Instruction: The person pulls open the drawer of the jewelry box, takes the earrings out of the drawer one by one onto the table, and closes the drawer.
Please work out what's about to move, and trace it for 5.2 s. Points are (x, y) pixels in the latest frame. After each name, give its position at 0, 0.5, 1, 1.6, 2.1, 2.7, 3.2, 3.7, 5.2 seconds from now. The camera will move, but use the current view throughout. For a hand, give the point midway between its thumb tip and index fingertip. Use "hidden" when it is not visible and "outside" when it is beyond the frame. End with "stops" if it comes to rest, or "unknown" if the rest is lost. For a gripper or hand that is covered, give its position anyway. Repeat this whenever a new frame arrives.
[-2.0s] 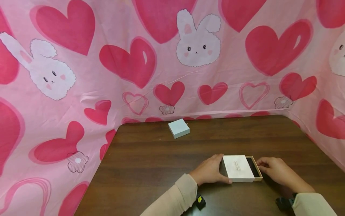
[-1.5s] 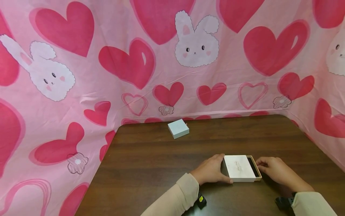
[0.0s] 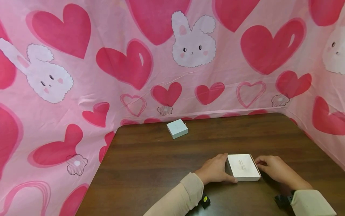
left hand: (234, 168) (235, 169) (236, 169) (235, 168) (234, 169) (227, 168) (213, 164) (202, 162) (178, 151)
right hand: (258, 168) (258, 168) (258, 167) (259, 168) (259, 168) (259, 167) (254, 163) (246, 157) (225, 147)

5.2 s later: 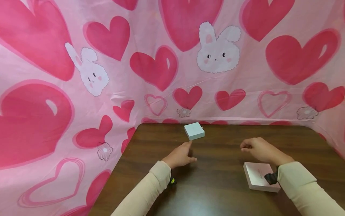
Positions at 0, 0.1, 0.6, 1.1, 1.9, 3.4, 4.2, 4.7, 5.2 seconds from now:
light blue jewelry box with sliding drawer: (195, 131) (195, 131) (195, 131) (195, 131) (195, 131) (196, 132) (196, 135) (197, 138) (198, 140)
left hand: (195, 151) (194, 151) (193, 149) (189, 138) (189, 132) (189, 130) (192, 135) (192, 137) (193, 138)
right hand: (243, 152) (242, 151) (238, 151) (230, 149) (223, 147) (219, 144) (218, 144) (215, 144) (212, 145)

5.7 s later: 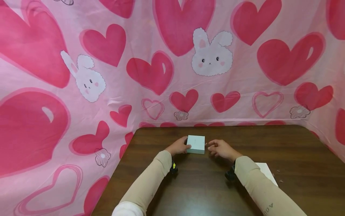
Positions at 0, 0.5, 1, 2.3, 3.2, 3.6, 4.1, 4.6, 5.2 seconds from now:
light blue jewelry box with sliding drawer: (196, 144) (197, 147) (197, 148) (198, 150) (198, 154) (198, 155) (198, 157) (197, 159) (197, 161)
left hand: (191, 143) (192, 146) (192, 147) (192, 148) (193, 152) (193, 154) (192, 156) (192, 159) (192, 161)
right hand: (209, 148) (207, 150) (206, 150) (206, 153) (206, 157) (206, 157) (206, 159) (206, 162) (206, 165)

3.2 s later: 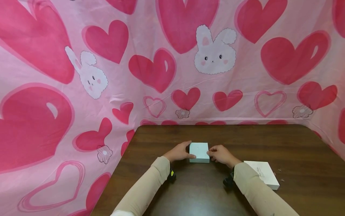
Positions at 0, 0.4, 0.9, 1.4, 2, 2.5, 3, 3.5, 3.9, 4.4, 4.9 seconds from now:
light blue jewelry box with sliding drawer: (199, 152) (200, 153) (199, 155) (198, 157) (199, 160) (198, 162) (198, 164) (198, 167) (198, 170) stops
left hand: (194, 150) (194, 152) (194, 154) (194, 157) (193, 159) (193, 162) (192, 165) (193, 167) (193, 169) stops
right hand: (208, 155) (208, 156) (208, 158) (208, 160) (208, 163) (207, 165) (207, 167) (207, 169) (207, 170) stops

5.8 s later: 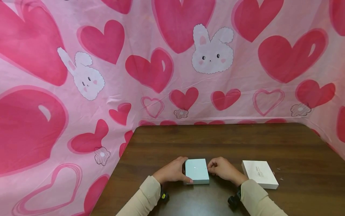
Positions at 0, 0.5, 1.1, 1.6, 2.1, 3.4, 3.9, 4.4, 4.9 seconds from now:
right hand: (209, 172) (210, 172) (213, 172) (215, 172) (219, 173) (221, 173) (221, 171) stops

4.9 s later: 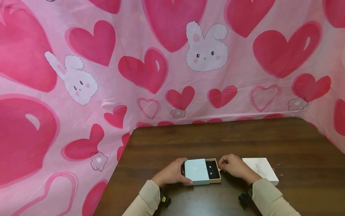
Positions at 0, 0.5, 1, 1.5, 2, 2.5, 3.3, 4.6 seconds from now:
right hand: (221, 168) (221, 167) (217, 166) (215, 165) (212, 166) (211, 168) stops

